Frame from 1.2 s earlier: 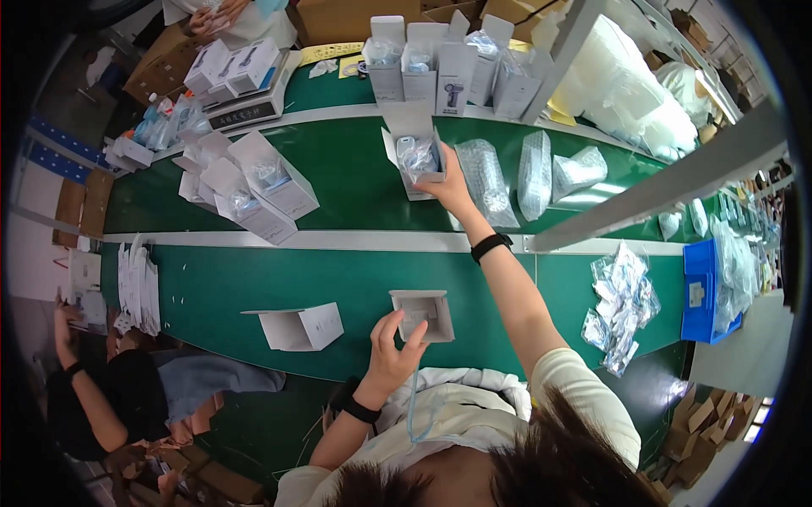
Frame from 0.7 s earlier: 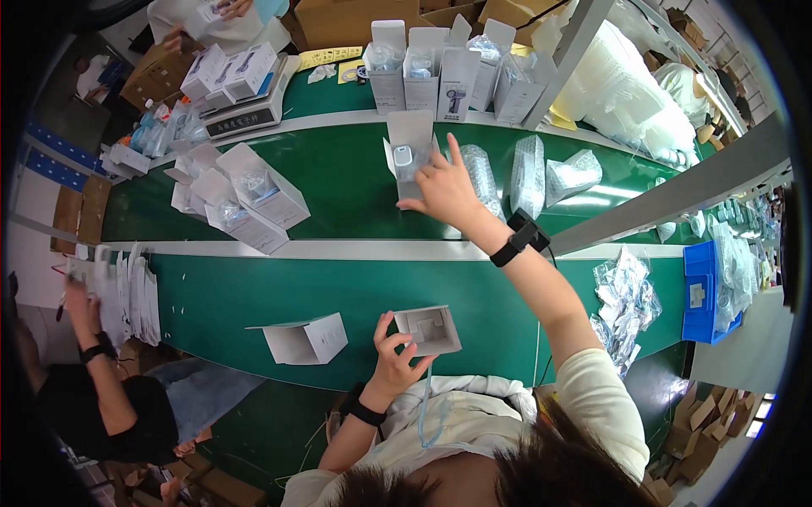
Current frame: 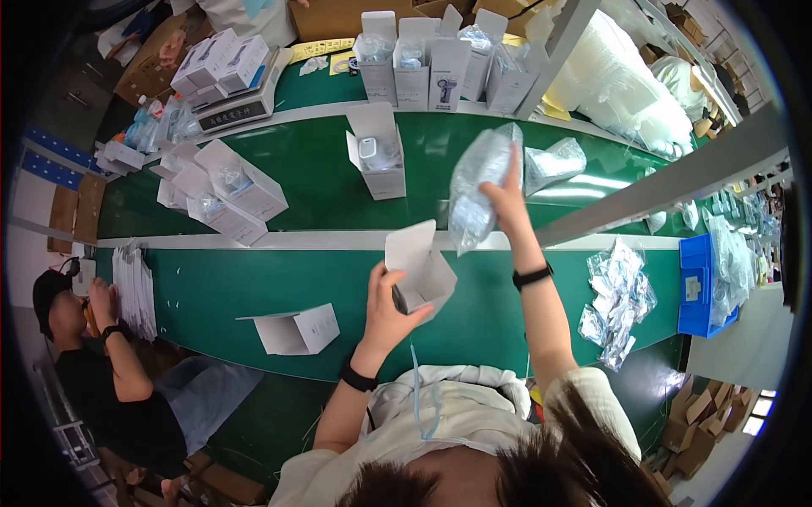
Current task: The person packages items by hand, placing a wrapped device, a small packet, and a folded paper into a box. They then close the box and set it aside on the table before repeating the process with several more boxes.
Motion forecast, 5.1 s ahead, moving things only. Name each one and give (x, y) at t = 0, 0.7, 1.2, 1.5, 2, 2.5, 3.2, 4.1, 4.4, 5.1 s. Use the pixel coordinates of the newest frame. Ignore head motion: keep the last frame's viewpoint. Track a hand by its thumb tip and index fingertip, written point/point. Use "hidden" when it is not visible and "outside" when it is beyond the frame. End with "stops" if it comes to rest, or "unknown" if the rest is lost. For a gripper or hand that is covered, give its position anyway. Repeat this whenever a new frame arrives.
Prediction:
white product box: (420, 276) (380, 280) (374, 298) (368, 289) (406, 276) (415, 274) (423, 271) (425, 273) (422, 268) (420, 186)
bubble-wrapped device: (480, 188) (394, 281) (391, 299) (386, 292) (432, 281) (433, 278) hidden hidden hidden hidden
bubble-wrapped device: (524, 169) (524, 169) (477, 168) (451, 203) (494, 334) stops
bubble-wrapped device: (553, 165) (546, 164) (506, 173) (488, 222) (521, 308) stops
small clear plastic packet: hidden hidden hidden hidden (622, 261) (629, 259) hidden (430, 268) (425, 268) (425, 191)
left hand: (428, 307)/(400, 269) (405, 304)/(364, 295) (402, 316)/(361, 309) (393, 307)/(351, 298) (427, 300)/(389, 282) (419, 295)/(407, 277) (408, 268)/(401, 264) (411, 264)/(404, 264) (405, 279)/(391, 264) (326, 337)/(300, 309)
right hand: (483, 186)/(514, 143) (532, 151)/(562, 145) (454, 161)/(484, 154) (429, 229)/(447, 194) (601, 265)/(612, 262) (622, 265)/(628, 263) (438, 292)/(429, 288) (442, 314)/(437, 296) (422, 326)/(426, 295) (418, 227)/(452, 160)

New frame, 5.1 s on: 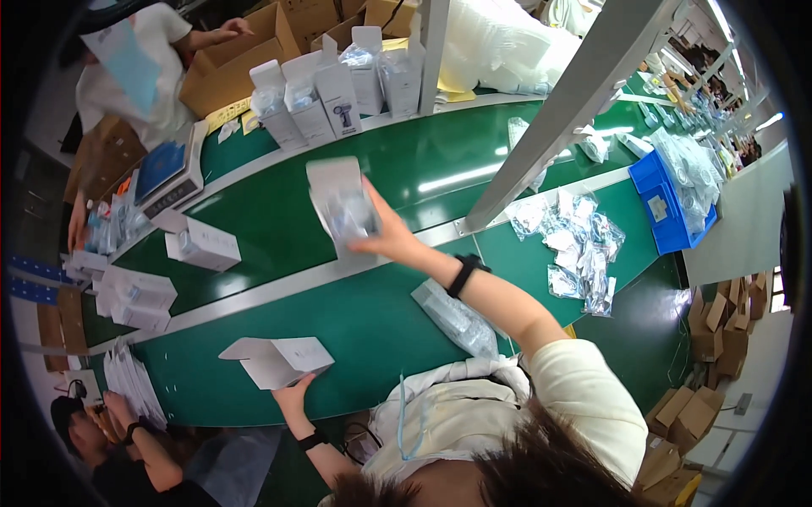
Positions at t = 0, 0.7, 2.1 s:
white product box: (345, 209) (339, 178) (339, 178)
white product box: (282, 361) (378, 286) (369, 305)
bubble-wrapped device: (523, 148) (523, 148) (371, 304)
left hand: (312, 375)/(281, 355) (401, 303)/(369, 270) (391, 323)/(346, 321)
right hand: (353, 248)/(364, 176) (548, 168)/(546, 154) (486, 237)/(487, 227)

